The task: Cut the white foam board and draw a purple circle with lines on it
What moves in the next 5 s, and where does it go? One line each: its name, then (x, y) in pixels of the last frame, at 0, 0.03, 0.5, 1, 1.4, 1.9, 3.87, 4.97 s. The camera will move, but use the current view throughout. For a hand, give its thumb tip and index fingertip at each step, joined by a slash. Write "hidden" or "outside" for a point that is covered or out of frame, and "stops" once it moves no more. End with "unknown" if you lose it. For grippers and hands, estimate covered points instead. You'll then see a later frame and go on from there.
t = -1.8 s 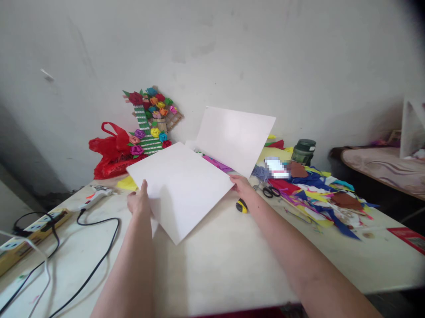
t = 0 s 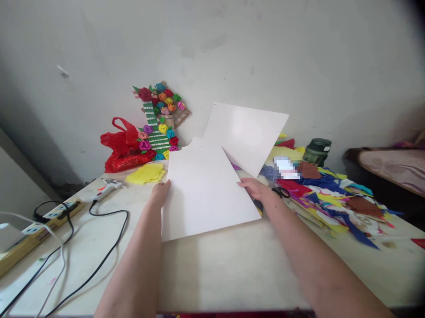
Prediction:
black and yellow utility knife: (258, 207) (258, 207) (258, 207) (254, 194) (252, 188) hidden (257, 193) (257, 193)
purple marker pen: hidden hidden hidden hidden hidden hidden (188, 181) (247, 159)
right hand: (237, 185)/(236, 184) (237, 186)/(236, 185) (247, 178)/(249, 178) unknown

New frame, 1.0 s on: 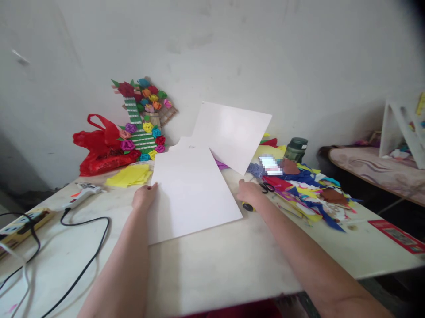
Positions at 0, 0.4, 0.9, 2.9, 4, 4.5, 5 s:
white foam board: (191, 192) (192, 192) (191, 192) hidden (189, 189) (191, 191) (188, 202)
purple marker pen: hidden hidden hidden (176, 182) (235, 158) (219, 166) (215, 174)
purple marker cap: hidden hidden hidden hidden (231, 147) (213, 159) (208, 167)

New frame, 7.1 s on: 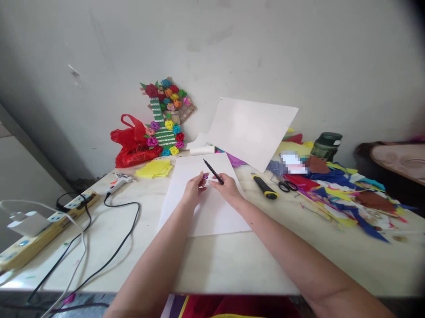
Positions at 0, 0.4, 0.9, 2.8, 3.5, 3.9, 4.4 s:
purple marker pen: (214, 173) (221, 169) (240, 167) (215, 175) (211, 179) stops
purple marker cap: (205, 178) (214, 177) (214, 188) hidden (166, 191) stops
left hand: (202, 173)/(207, 174) (214, 176)/(217, 181) (217, 179)/(218, 184) unknown
right hand: (210, 181)/(213, 180) (220, 175)/(220, 178) (239, 169)/(241, 169) (205, 174)/(206, 178) (201, 181)/(200, 182) stops

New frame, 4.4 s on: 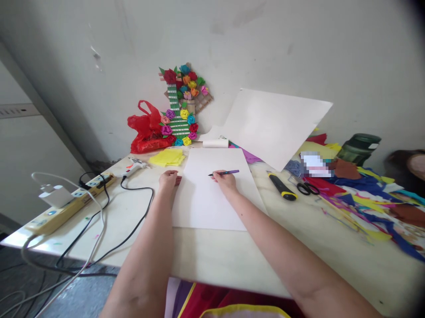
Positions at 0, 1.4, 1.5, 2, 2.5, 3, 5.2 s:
purple marker pen: (224, 173) (219, 174) (220, 174) (220, 174) (219, 174) (219, 174) (207, 186)
right hand: (214, 173)/(213, 174) (209, 174)/(208, 175) (210, 174)/(209, 176) (210, 174)/(209, 175) (210, 174)/(209, 175) (209, 174)/(208, 176) (196, 195)/(195, 194)

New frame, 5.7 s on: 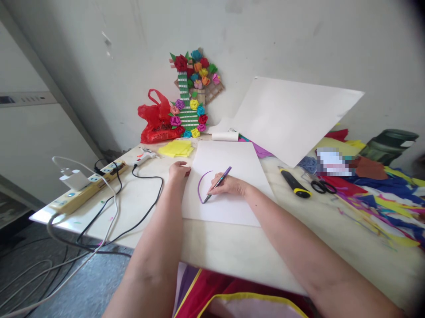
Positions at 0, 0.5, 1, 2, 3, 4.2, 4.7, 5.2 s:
purple marker pen: (218, 184) (222, 189) (237, 163) (228, 185) (226, 182) stops
left hand: (190, 169)/(187, 163) (191, 171)/(188, 164) (194, 167)/(189, 163) (193, 161)/(192, 166) stops
right hand: (210, 195)/(209, 195) (217, 200)/(221, 201) (226, 165)/(225, 169) (223, 179)/(218, 177) (220, 179)/(216, 176) stops

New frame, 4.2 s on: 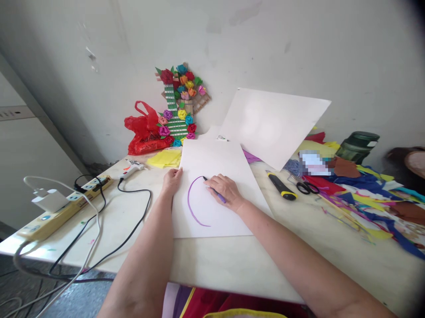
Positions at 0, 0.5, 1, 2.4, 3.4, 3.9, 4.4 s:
purple marker pen: (215, 190) (215, 190) (215, 189) (217, 191) (217, 193) (232, 184) (252, 173)
right hand: (209, 189)/(205, 185) (209, 189)/(205, 185) (209, 189)/(204, 185) (215, 187)/(215, 187) (225, 192)/(224, 192) unknown

